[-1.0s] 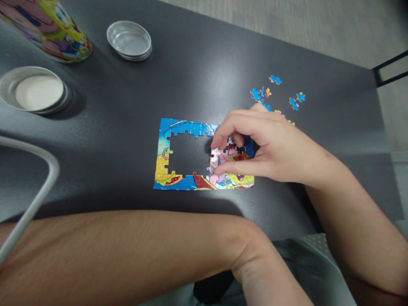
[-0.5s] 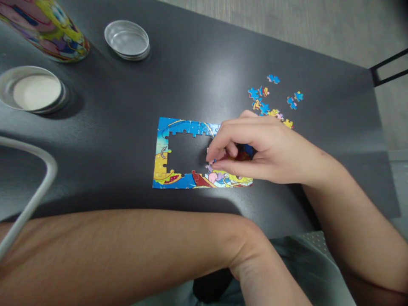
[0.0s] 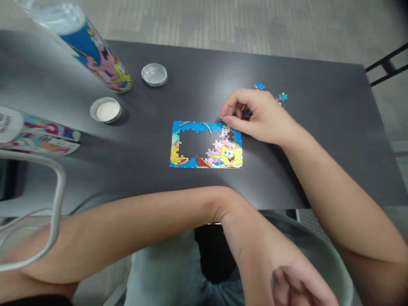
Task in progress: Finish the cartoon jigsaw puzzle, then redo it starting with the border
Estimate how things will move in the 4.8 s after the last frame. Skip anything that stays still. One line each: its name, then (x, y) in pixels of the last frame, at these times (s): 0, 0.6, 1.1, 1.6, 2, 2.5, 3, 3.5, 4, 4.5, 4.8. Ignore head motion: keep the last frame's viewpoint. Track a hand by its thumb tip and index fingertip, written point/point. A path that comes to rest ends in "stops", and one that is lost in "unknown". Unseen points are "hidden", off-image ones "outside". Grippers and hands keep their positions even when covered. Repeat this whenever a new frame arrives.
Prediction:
pink patterned jigsaw piece: hidden (217, 145) (216, 147) (218, 146) (222, 147) (221, 147) (223, 143) (217, 141) (216, 128) (210, 133) (214, 139)
right hand: (221, 122)/(222, 122) (223, 140)/(218, 123) (223, 145)/(218, 126) (223, 147)/(218, 128) (223, 149)/(219, 130) (217, 155)/(210, 128) (218, 156)/(209, 125) (218, 153)/(211, 128) (214, 143)/(218, 131) (219, 153)/(224, 145) (218, 150)/(219, 145)

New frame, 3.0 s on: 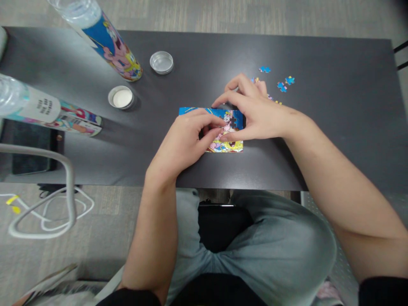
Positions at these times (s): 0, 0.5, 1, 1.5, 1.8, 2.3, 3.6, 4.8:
small pink jigsaw piece: (222, 97) (222, 97) (222, 97) (222, 97) (222, 97) (222, 97) (228, 100) (212, 122)
pink patterned jigsaw piece: (224, 127) (219, 124) (216, 110) (212, 116) (216, 122) (222, 123) hidden hidden
left hand: (219, 131)/(225, 131) (222, 122)/(217, 122) (232, 108)/(209, 116) (215, 122)/(209, 119) (214, 130)/(213, 123) (217, 128)/(216, 125) unknown
right hand: (220, 140)/(213, 110) (220, 137)/(214, 112) (214, 123)/(220, 115) (220, 136)/(226, 129) (220, 134)/(222, 129) (229, 103)/(236, 96) (226, 105)/(230, 100) (210, 131)/(212, 123)

